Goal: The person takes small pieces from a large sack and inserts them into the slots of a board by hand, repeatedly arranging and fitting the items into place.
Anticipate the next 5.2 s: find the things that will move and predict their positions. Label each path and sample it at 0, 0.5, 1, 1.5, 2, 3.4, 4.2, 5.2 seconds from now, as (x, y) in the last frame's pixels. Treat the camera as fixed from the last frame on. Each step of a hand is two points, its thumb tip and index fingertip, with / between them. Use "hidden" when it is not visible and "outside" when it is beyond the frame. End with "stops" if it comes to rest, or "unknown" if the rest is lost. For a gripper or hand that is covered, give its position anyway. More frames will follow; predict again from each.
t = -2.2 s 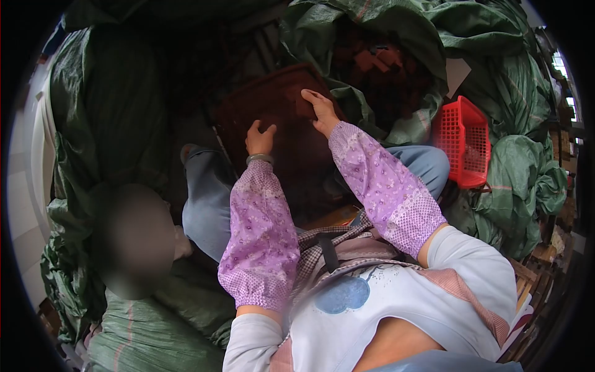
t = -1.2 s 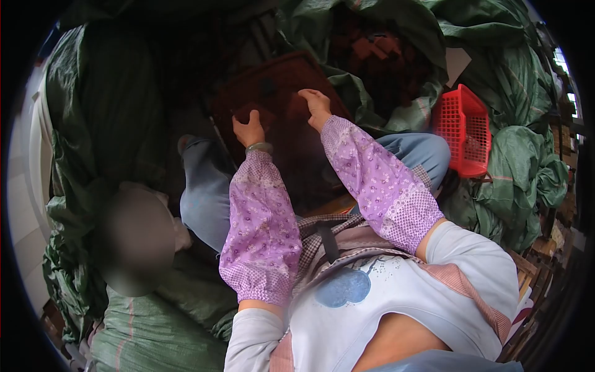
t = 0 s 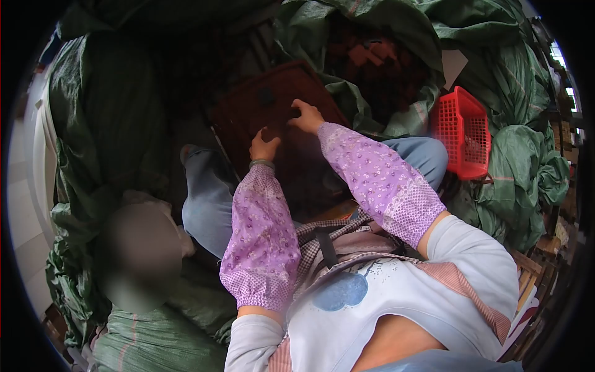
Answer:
square red-brown board: (275, 119) (275, 119) (275, 119) (275, 119) (275, 119) (275, 119) (293, 122) (277, 126)
left hand: (278, 139)/(265, 126) (286, 140)/(282, 125) (385, 55)/(349, 31) (267, 157)/(247, 144) (268, 160)/(252, 142) (254, 151)/(242, 147) (291, 70)/(281, 55) (248, 144)/(226, 156)
right hand: (291, 124)/(293, 104) (292, 118)/(293, 115) (429, 51)/(433, 65) (262, 128)/(258, 113) (266, 118)/(268, 109) (281, 134)/(281, 117) (335, 110)/(339, 104) (327, 108)/(336, 106)

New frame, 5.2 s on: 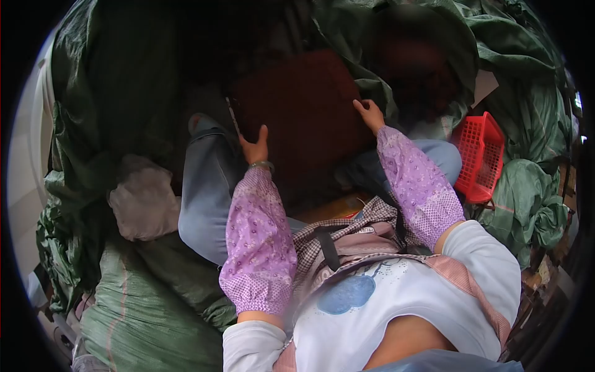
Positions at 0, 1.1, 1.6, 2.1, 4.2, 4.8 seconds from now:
square red-brown board: (299, 112) (285, 121) stops
left hand: (265, 127)/(238, 134) (315, 167)/(305, 171) (318, 151)/(320, 144) (316, 164)/(318, 150) unknown
right hand: (354, 103)/(363, 101) (330, 136)/(341, 132) (339, 149)/(335, 141) (335, 158)/(330, 145) unknown

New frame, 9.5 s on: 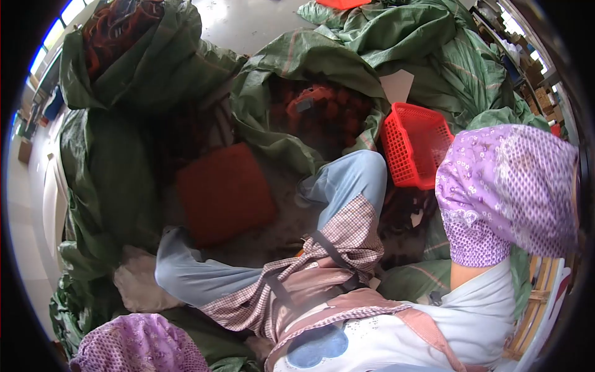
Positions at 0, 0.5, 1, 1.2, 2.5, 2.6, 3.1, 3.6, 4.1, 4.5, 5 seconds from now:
left hand: (235, 274)/(233, 270) (242, 286)/(242, 283) (242, 288)/(243, 285) (244, 296)/(245, 292) (246, 306)/(249, 302) (246, 306)/(249, 303) (241, 318)/(243, 313) outside/(211, 365) (307, 368)/(308, 369) (317, 365)/(317, 365) (190, 329)/(191, 327)

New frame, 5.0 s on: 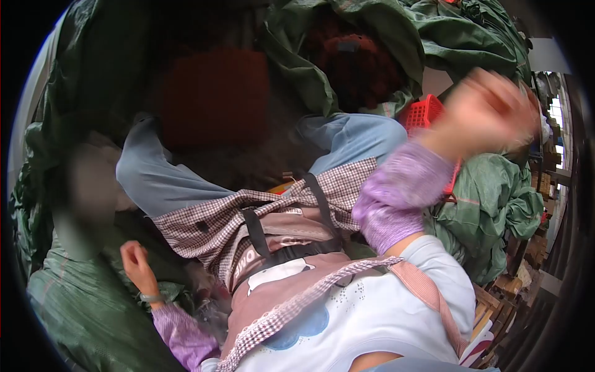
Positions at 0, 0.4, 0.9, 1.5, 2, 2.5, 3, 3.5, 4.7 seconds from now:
left hand: (136, 247)/(138, 245) (239, 140)/(238, 140) (252, 138)/(254, 138) (252, 136)/(255, 131) (253, 136)/(255, 131) (254, 137)/(256, 133) (249, 143)/(243, 138) (249, 122)/(244, 110) (250, 95)/(248, 92)
right hand: (531, 112)/(525, 110) (259, 124)/(272, 112) (259, 120)/(269, 121) (269, 125)/(276, 118) (267, 129)/(274, 123) (259, 100)/(267, 112) (259, 89)/(268, 100) (255, 86)/(271, 82) (269, 62)/(269, 66)

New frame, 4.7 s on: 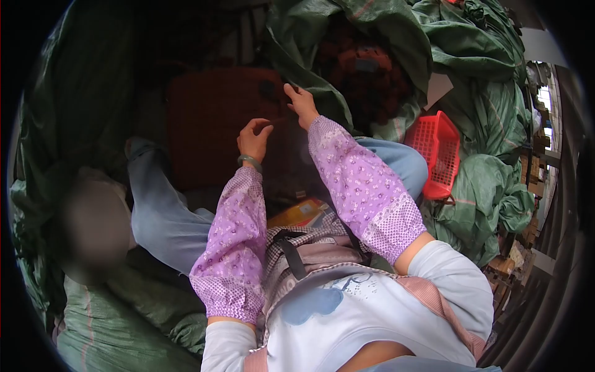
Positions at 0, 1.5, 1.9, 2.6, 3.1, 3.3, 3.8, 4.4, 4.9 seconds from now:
small red-brown block of pieces: hidden hidden hidden hidden (306, 122) (299, 125) (282, 149) hidden hidden
left hand: (270, 126)/(267, 122) (261, 157)/(255, 133) (262, 179)/(259, 137) (264, 178)/(260, 137) (266, 175)/(260, 138) (266, 176)/(260, 137) (264, 174)/(261, 139) (257, 170)/(246, 131) unknown
right hand: (286, 86)/(284, 88) (285, 116)/(291, 99) (283, 124)/(288, 116) (275, 147)/(278, 142) (304, 127)/(312, 127) (297, 126)/(298, 125) (282, 155)/(289, 150) (300, 112)/(302, 111) (255, 154)/(273, 141)

